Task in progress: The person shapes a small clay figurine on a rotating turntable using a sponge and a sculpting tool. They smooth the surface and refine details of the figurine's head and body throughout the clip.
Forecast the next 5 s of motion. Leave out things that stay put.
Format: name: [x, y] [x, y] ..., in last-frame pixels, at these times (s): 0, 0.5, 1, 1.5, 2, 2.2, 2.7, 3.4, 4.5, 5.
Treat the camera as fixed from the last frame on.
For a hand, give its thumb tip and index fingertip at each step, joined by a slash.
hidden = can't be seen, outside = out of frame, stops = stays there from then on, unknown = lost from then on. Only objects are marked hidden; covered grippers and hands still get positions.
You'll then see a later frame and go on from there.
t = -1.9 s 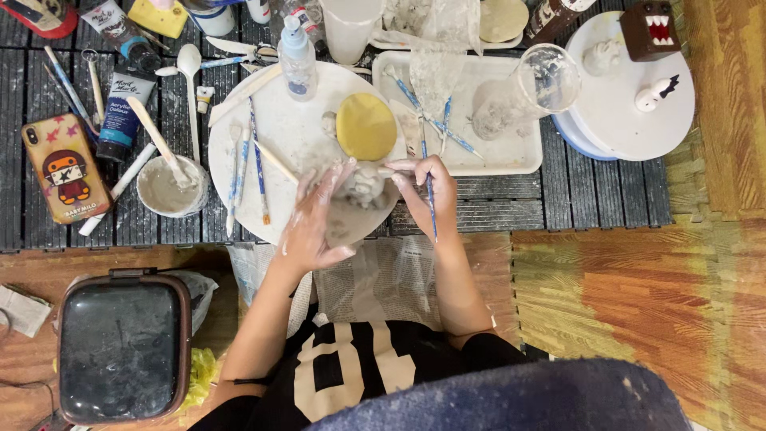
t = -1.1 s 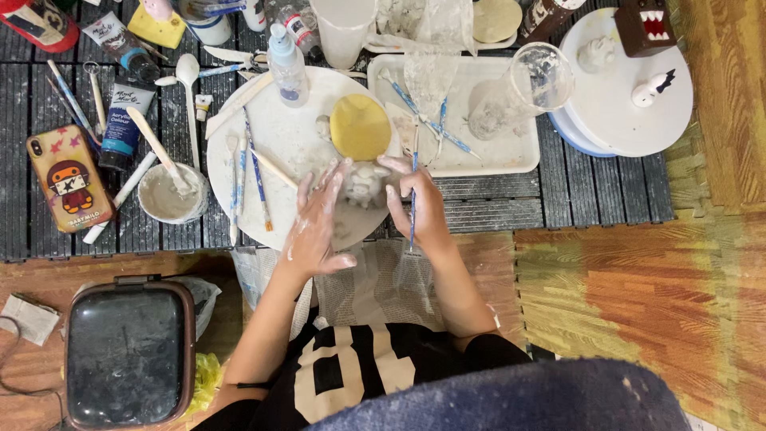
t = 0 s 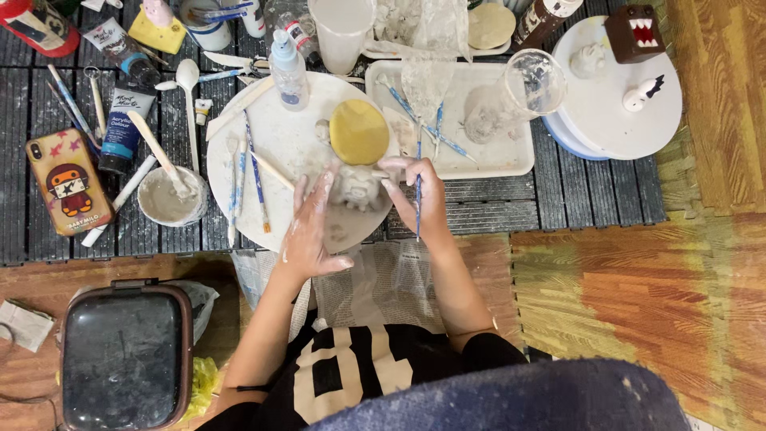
thin blue detail brush: [419, 188] [418, 188] [423, 192] [420, 196] [418, 198] [420, 193] [401, 194] [417, 179] [416, 172] [475, 182]
left hand: [355, 265]/[328, 173] [350, 261]/[325, 173] [347, 259]/[323, 175] [369, 255]/[339, 175] [372, 257]/[353, 176] [348, 247]/[339, 164] [351, 229]/[321, 158] [344, 223]/[329, 157] [345, 224]/[321, 159] [353, 218]/[312, 165]
right hand: [387, 178]/[409, 179] [386, 184]/[410, 186] [388, 180]/[411, 183] [384, 183]/[409, 187] [390, 186]/[411, 181] [390, 186]/[410, 182] [382, 180]/[399, 181] [387, 179]/[409, 177] [381, 168]/[408, 170] [467, 168]/[457, 170]

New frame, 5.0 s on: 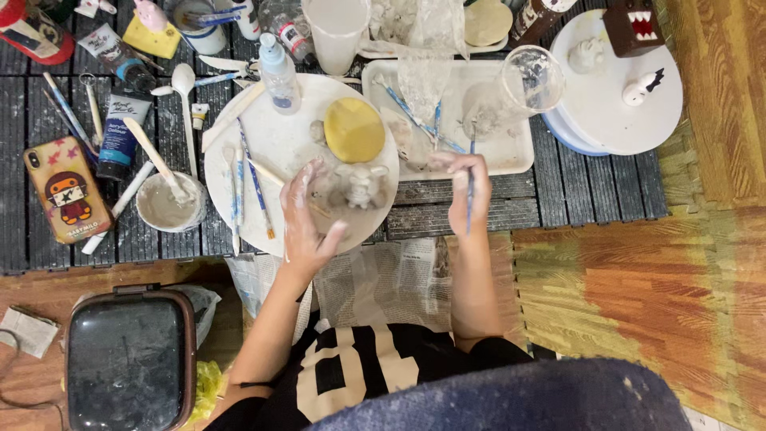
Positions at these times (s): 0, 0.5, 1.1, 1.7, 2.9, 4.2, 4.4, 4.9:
thin blue detail brush: [470, 182] [461, 194] [387, 188] [390, 185] [437, 218] [447, 215] [431, 222] [427, 212]
left hand: [348, 221]/[306, 169] [368, 231]/[305, 185] [366, 222]/[322, 187] [368, 230]/[323, 187] [374, 227]/[332, 182] stops
right hand: [461, 167]/[452, 170] [441, 175]/[438, 174] [355, 197]/[382, 181] [359, 194]/[387, 177] [430, 211]/[424, 207] [442, 206]/[431, 202] [422, 216]/[416, 210] [411, 201]/[403, 200]

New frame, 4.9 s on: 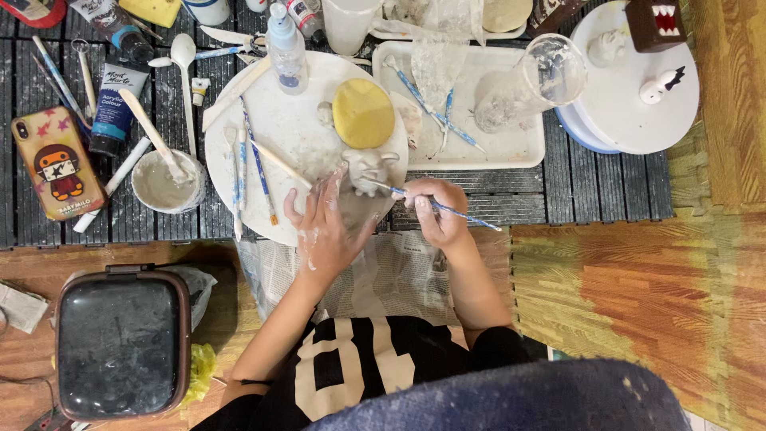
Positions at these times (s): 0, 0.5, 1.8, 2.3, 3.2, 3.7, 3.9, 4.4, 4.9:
white round turntable: [306, 148] [306, 148] [306, 148] [301, 151] [281, 158] [289, 153] [292, 152] stops
grey clay figurine: [367, 171] [368, 171] [366, 173] [339, 196] stops
thin blue detail brush: [436, 205] [448, 199] [446, 207] [479, 217] [314, 137] [304, 145] stops
pointed wooden stick tool: [281, 164] [281, 164] [281, 164] [281, 164] [281, 164] [281, 164] [281, 164] [317, 188] [306, 279]
left hand: [374, 217]/[335, 171] [372, 219]/[336, 172] [370, 219]/[333, 173] [362, 222]/[324, 175] [259, 236]/[231, 212] [264, 177]/[245, 164] [255, 175]/[241, 163] [301, 228]/[305, 220] [223, 172]/[209, 160]
right hand: [419, 193]/[411, 192] [433, 188]/[424, 187] [426, 193]/[422, 192] [459, 188]/[466, 183] [339, 158]/[314, 142] [363, 198]/[360, 172] [368, 173]/[362, 151] [357, 200]/[353, 197] [298, 250]/[287, 241]

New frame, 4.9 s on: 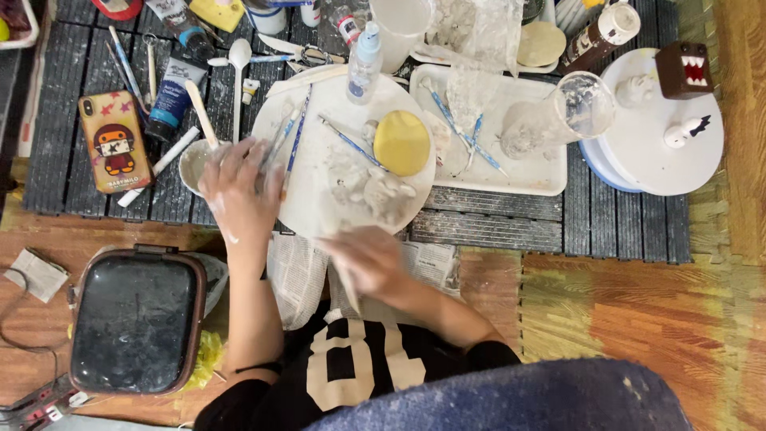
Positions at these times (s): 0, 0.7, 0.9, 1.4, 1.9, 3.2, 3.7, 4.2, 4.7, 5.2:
grey clay figurine: [383, 194] [383, 194] [383, 194] [383, 194] [389, 203] [392, 204] [405, 187] stops
white and blue sculpting tool: [281, 134] [277, 160] [268, 157] [452, 235] [432, 243] [431, 255] [432, 258] [443, 249] [452, 230] [438, 243]
pointed wooden stick tool: [343, 271] [339, 183] stops
left hand: [274, 168]/[264, 155] [274, 170]/[265, 167] [270, 186]/[264, 176] [398, 250]/[382, 216] [396, 233]/[378, 192] [393, 239]/[383, 209] [385, 243]/[380, 232] [362, 235]/[361, 228] [394, 244]/[396, 233] [388, 238]/[387, 230]
right hand: [333, 247]/[326, 237] [280, 236]/[273, 211] [318, 236]/[329, 228] [437, 224]/[447, 221] [412, 228]/[422, 224] [405, 239]/[415, 236] [404, 248]/[412, 245] [420, 240]/[423, 234] [431, 216]/[438, 213] [410, 239]/[418, 234]

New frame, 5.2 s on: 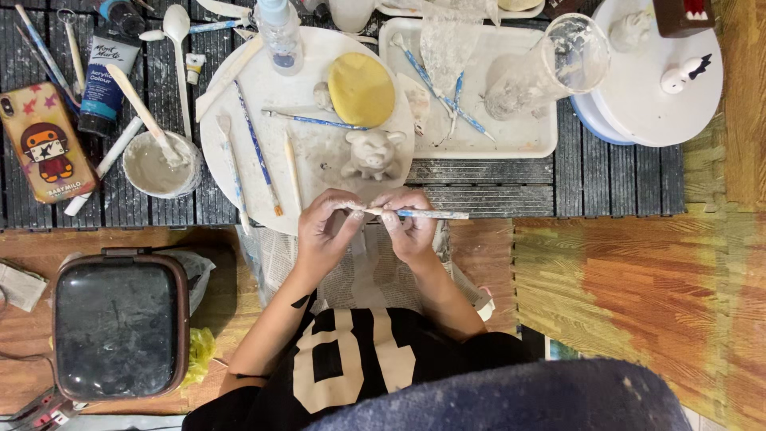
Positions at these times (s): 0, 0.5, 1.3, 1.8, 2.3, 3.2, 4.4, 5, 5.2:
white and blue sculpting tool: [415, 213] [434, 202] [417, 195] [417, 194] [440, 196] [425, 160] [423, 163] [460, 172] [443, 187]
left hand: [361, 214]/[358, 205] [345, 205]/[348, 203] [349, 209]/[353, 203] [350, 207]/[353, 204] [348, 209]/[351, 204] [348, 209]/[350, 204] [345, 209]/[348, 204] [335, 209]/[335, 201] [334, 214]/[313, 189]
right hand: [385, 212]/[393, 205] [405, 188]/[414, 185] [388, 170]/[402, 170] [392, 169]/[402, 170] [413, 171]/[424, 169] [382, 156]/[409, 133] [384, 161]/[410, 139] [432, 150]/[447, 140] [420, 173]/[430, 160]

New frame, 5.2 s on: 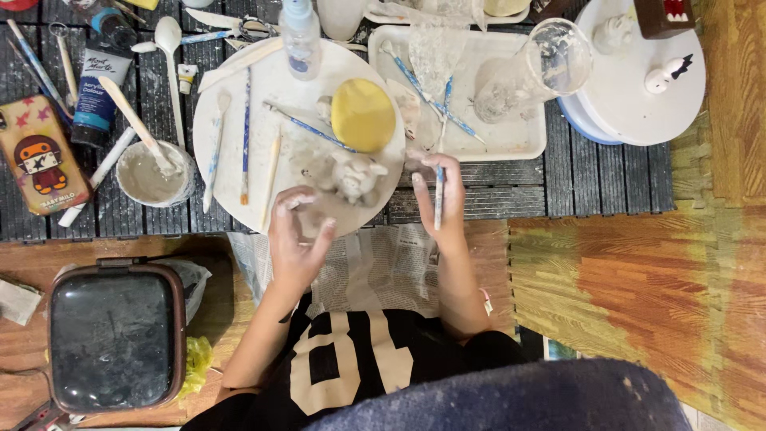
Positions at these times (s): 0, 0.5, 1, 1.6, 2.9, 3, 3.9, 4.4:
grey clay figurine: [354, 175] [332, 198] [316, 199] [220, 208] [270, 194] [274, 191] [258, 212] [200, 250]
white and blue sculpting tool: [439, 189] [424, 205] [413, 210] [400, 211] [332, 271] [335, 273] [382, 205] [289, 169]
left hand: [333, 218]/[311, 194] [358, 213]/[299, 162] [340, 219]/[293, 154] [207, 204]/[209, 146] [247, 188]/[304, 174] [252, 194]/[300, 174] [241, 227]/[289, 170] [202, 269]/[211, 179]
right hand: [416, 176]/[425, 163] [407, 186]/[415, 171] [392, 193]/[401, 178] [383, 189]/[391, 178] [300, 281]/[314, 259] [304, 280]/[318, 263] [360, 175]/[353, 163] [315, 162]/[310, 120]

